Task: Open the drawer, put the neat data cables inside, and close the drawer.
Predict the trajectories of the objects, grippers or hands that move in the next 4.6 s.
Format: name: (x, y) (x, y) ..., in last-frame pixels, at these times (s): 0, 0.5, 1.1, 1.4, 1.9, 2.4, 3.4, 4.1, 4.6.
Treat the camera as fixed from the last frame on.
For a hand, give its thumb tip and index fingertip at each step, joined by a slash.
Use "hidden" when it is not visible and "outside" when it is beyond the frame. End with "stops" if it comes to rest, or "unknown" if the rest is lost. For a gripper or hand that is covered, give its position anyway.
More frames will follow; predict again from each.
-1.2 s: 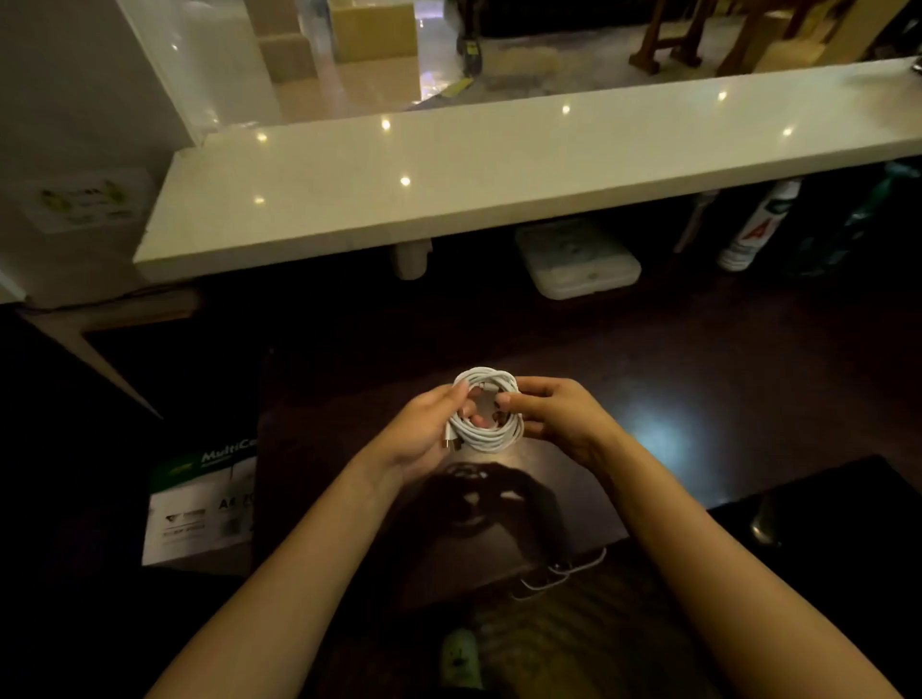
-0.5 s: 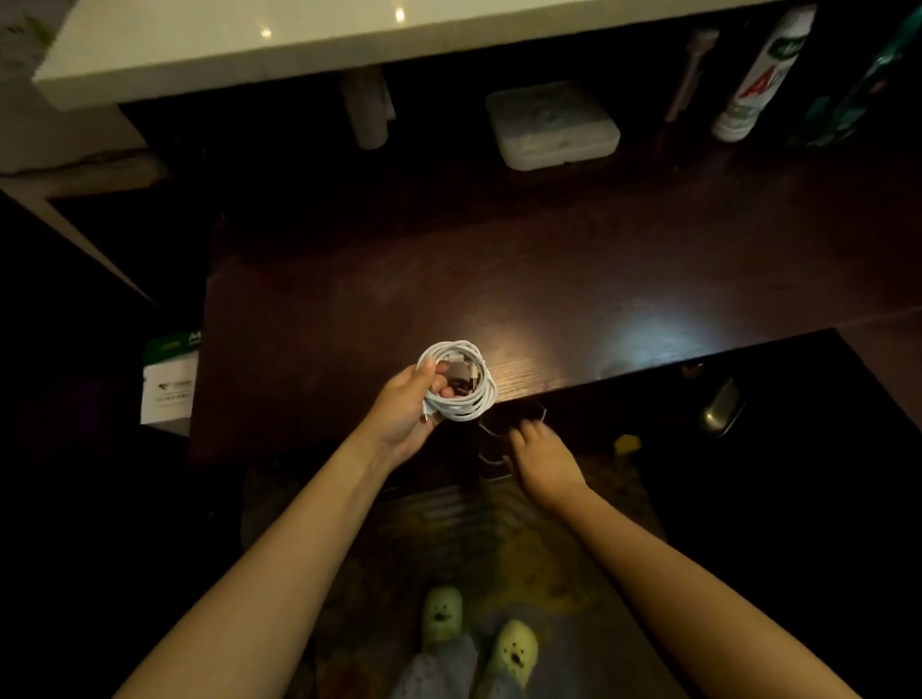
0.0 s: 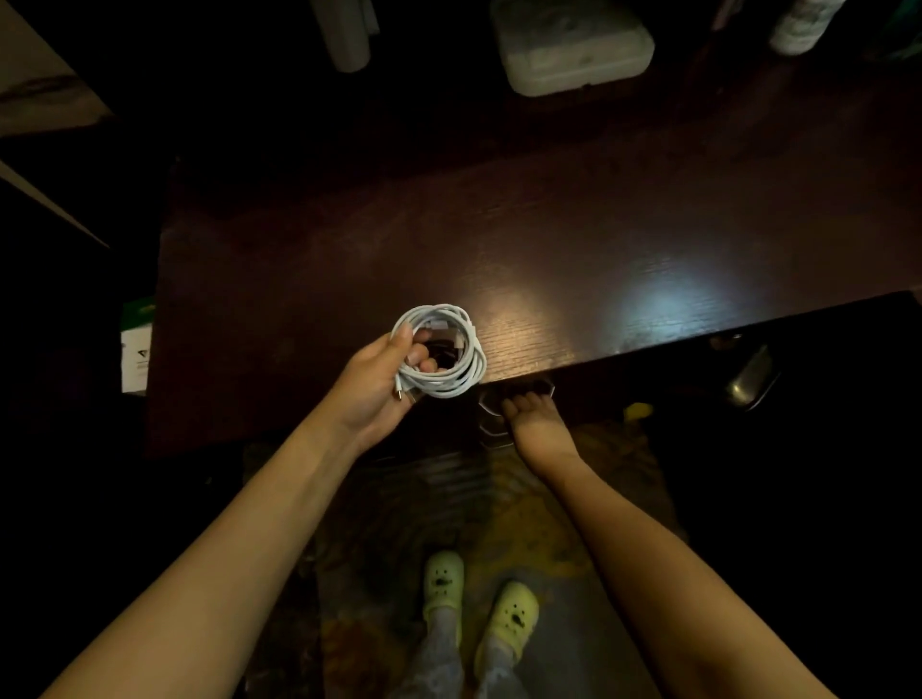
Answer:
coiled white data cables: (439, 350) (445, 368) (472, 418) (492, 450) (521, 451) (513, 472) (504, 455) (504, 455) hidden
dark wooden drawer: (516, 392) (559, 425) (562, 466) (565, 477) (568, 480) (563, 495) (539, 476) (523, 416) (506, 394)
left hand: (412, 323)/(435, 333) (418, 341)/(446, 345) (457, 391)/(478, 395) (502, 442)/(492, 432) (519, 479)/(525, 454) (515, 514)/(520, 469) (467, 532)/(472, 502) (436, 449)/(423, 437) (435, 404)/(423, 401)
right hand: (506, 418)/(508, 415) (510, 477)/(509, 460) (522, 533)/(549, 511) (524, 547)/(551, 523) (524, 553)/(551, 526) (527, 567)/(554, 537) (516, 501)/(569, 470) (530, 423)/(624, 404) (536, 374)/(614, 359)

